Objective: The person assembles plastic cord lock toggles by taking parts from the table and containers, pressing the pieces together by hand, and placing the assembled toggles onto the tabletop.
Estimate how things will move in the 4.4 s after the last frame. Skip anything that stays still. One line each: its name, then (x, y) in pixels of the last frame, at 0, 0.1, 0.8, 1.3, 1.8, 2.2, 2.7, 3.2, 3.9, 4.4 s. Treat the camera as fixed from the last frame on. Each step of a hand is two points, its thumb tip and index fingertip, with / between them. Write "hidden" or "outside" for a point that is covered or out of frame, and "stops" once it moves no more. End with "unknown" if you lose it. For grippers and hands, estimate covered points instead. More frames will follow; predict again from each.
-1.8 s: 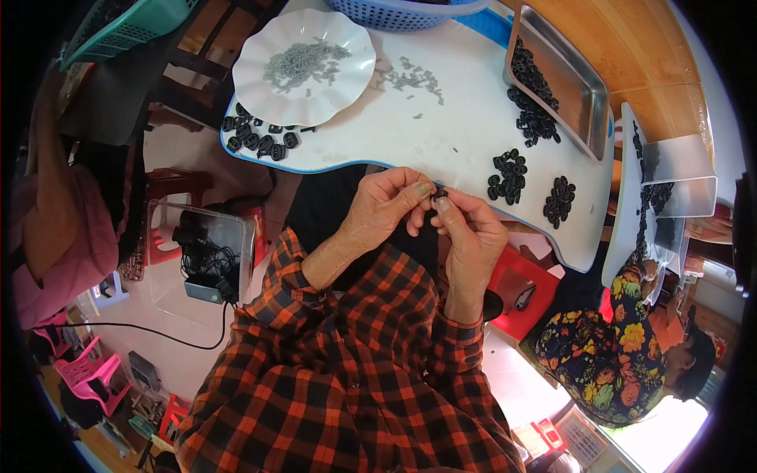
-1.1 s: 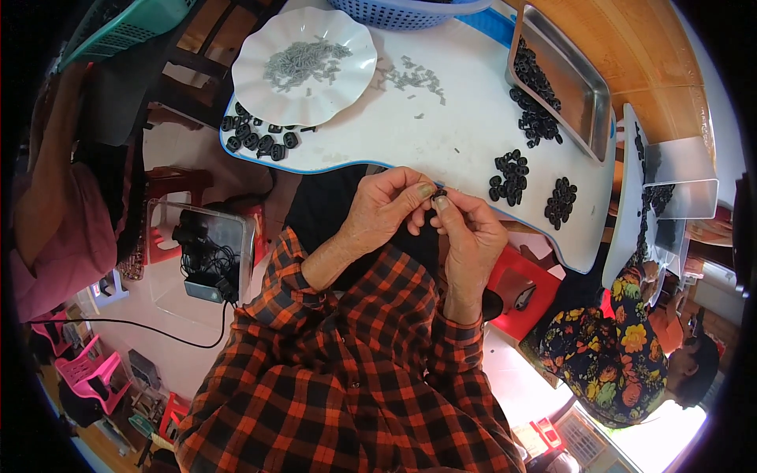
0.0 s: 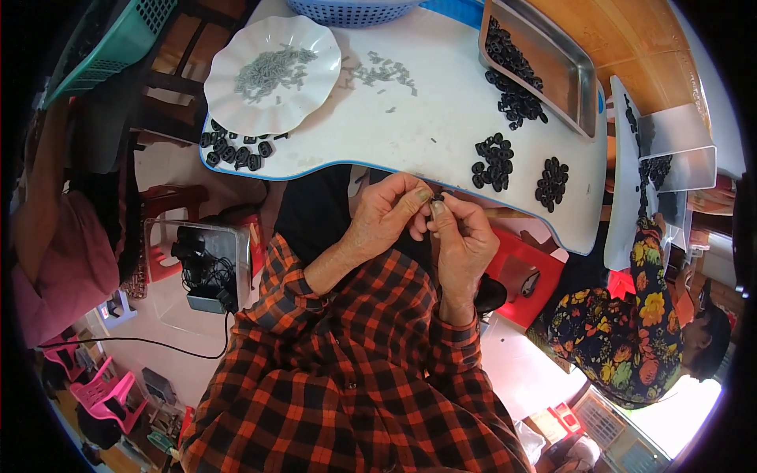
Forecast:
small black plastic toggle insert: (436, 197) (438, 200) (475, 209) (474, 209) (474, 209) (478, 211) (466, 205) (450, 203) (447, 196) (445, 195)
black oval plastic toggle housing: hidden hidden hidden hidden hidden (478, 160) (441, 191) (428, 196) stops
left hand: (422, 191)/(430, 197) (424, 193)/(431, 199) (463, 183)/(468, 169) (470, 188)/(471, 173) (466, 186)/(469, 173) (468, 185)/(473, 174) (437, 202)/(449, 178) (426, 207)/(437, 183) (428, 218)/(439, 192) (423, 206)/(432, 187)
right hand: (441, 206)/(443, 202) (441, 207)/(443, 203) (476, 216)/(479, 211) unknown

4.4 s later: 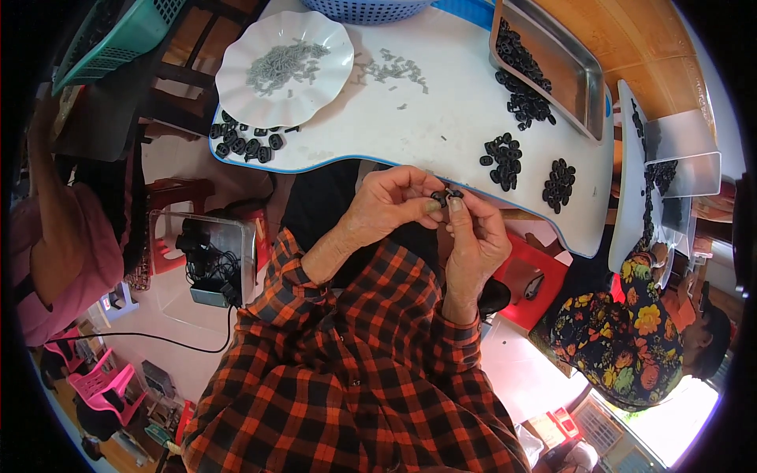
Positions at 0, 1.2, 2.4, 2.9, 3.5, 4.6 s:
small black plastic toggle insert: (455, 194) (447, 198) (440, 196) stops
right hand: (459, 203)/(463, 194) (450, 208)/(454, 202) (444, 202)/(440, 202) (454, 201)/(450, 197) stops

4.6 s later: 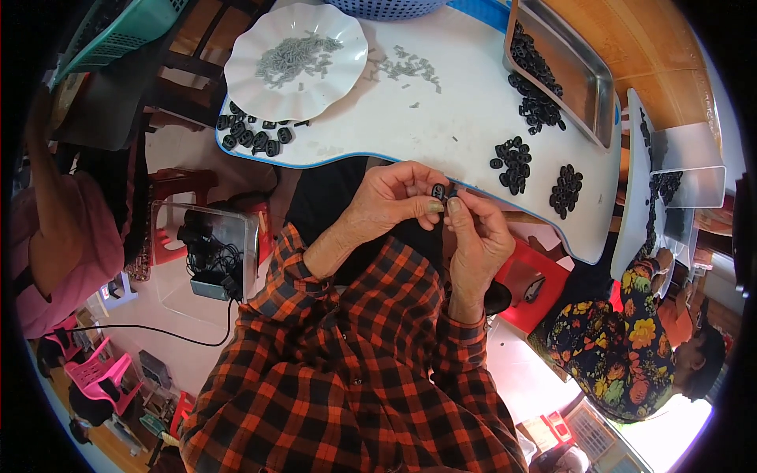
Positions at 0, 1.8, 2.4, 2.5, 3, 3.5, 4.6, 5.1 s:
black oval plastic toggle housing: (439, 192) (440, 198) (439, 198) (440, 198) (440, 199) (439, 202) (440, 211) (409, 33)
left hand: (434, 203)/(445, 183) (435, 209)/(446, 189) (434, 212)/(447, 190) (434, 211)/(446, 187) (435, 211)/(447, 190) (432, 213)/(443, 194) (437, 223)/(448, 205) (417, 46)/(409, 26)
right hand: (456, 203)/(461, 196) (456, 203)/(452, 198) (452, 206)/(451, 198) (454, 206)/(451, 198) (455, 206)/(451, 203) (449, 209)/(446, 205) (452, 214)/(448, 215) (442, 216)/(439, 215)

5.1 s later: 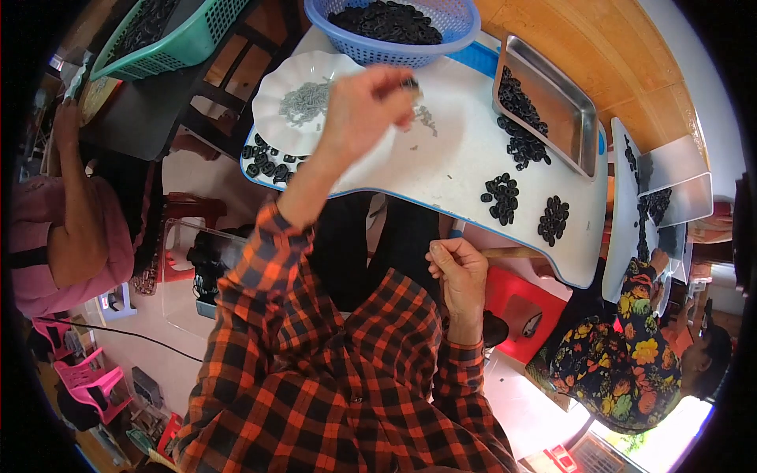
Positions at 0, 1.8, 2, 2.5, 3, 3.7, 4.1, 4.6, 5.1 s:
small black plastic toggle insert: hidden hidden hidden hidden hidden hidden hidden (468, 190) (443, 194)
black oval plastic toggle housing: hidden hidden hidden hidden hidden hidden (471, 192) (456, 199) (456, 199)
left hand: (415, 95)/(410, 78) (441, 233)/(446, 235) (444, 244)/(452, 239) (442, 233)/(447, 235) (435, 229)/(441, 231) (436, 231)/(440, 229) (435, 229)/(439, 227) (435, 227)/(441, 227) (430, 222)/(437, 224)
right hand: (437, 246)/(435, 245) (452, 235)/(451, 227) (457, 238)/(455, 233) (459, 233)/(456, 230) (488, 203)/(494, 193) (489, 190)/(493, 184) (480, 199)/(482, 194) stops

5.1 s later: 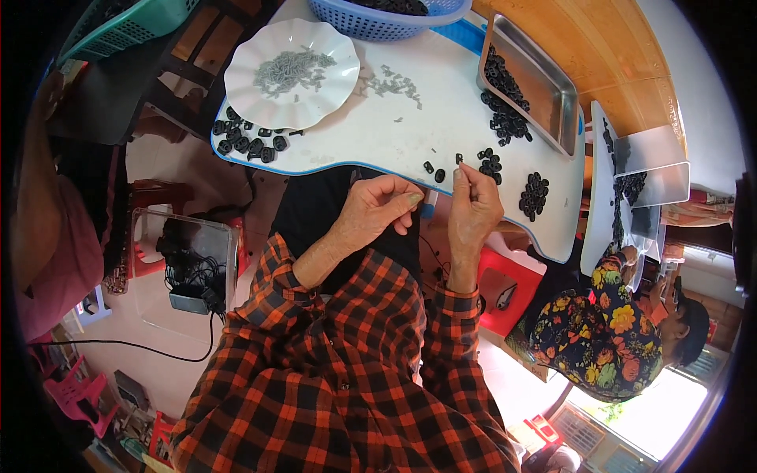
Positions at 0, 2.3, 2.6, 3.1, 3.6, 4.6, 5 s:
small black plastic toggle insert: (428, 167) (422, 167) (429, 178) (422, 189) stops
left hand: (415, 196)/(421, 199) (406, 192)/(412, 192) (407, 191)/(414, 190) (407, 186)/(417, 189) stops
right hand: (460, 176)/(463, 169) (428, 173)/(431, 169) (433, 184)/(434, 176) (429, 197)/(428, 191) (425, 201)/(427, 191) stops

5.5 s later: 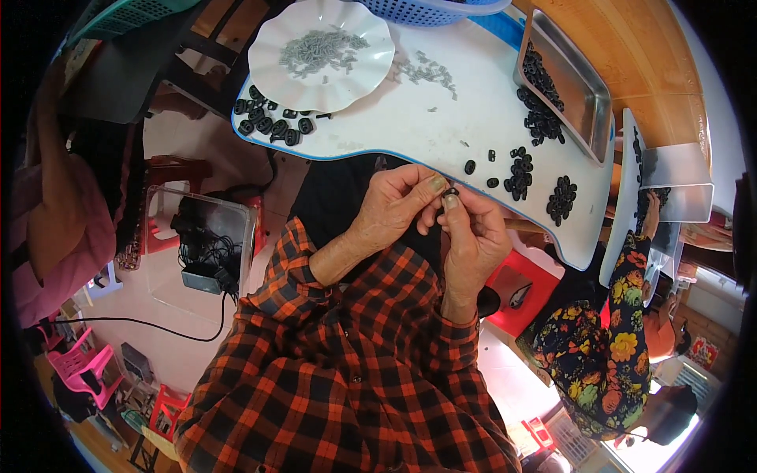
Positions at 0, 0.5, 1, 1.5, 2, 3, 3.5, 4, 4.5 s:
small black plastic toggle insert: (452, 192) (454, 197) (457, 196) (451, 196) (452, 198) (497, 218) (499, 217) (492, 211) (480, 212)
black oval plastic toggle housing: (493, 182) (493, 182) (493, 182) (493, 182) (493, 182) hidden hidden (471, 203) (464, 205)
left hand: (436, 181)/(446, 191) (442, 189)/(445, 201) (440, 185)/(447, 194) (440, 188)/(443, 197) (441, 189)/(444, 198) (482, 191)/(482, 181) (483, 193)/(488, 183) (466, 210)/(480, 193) (460, 215)/(471, 194)
right hand: (453, 201)/(459, 194) (452, 206)/(459, 200) (458, 206)/(462, 197) (454, 205)/(456, 197) (456, 205)/(459, 192) (496, 224)/(498, 219) (499, 222)/(498, 217) (495, 216)/(494, 213) (483, 218)/(484, 215)

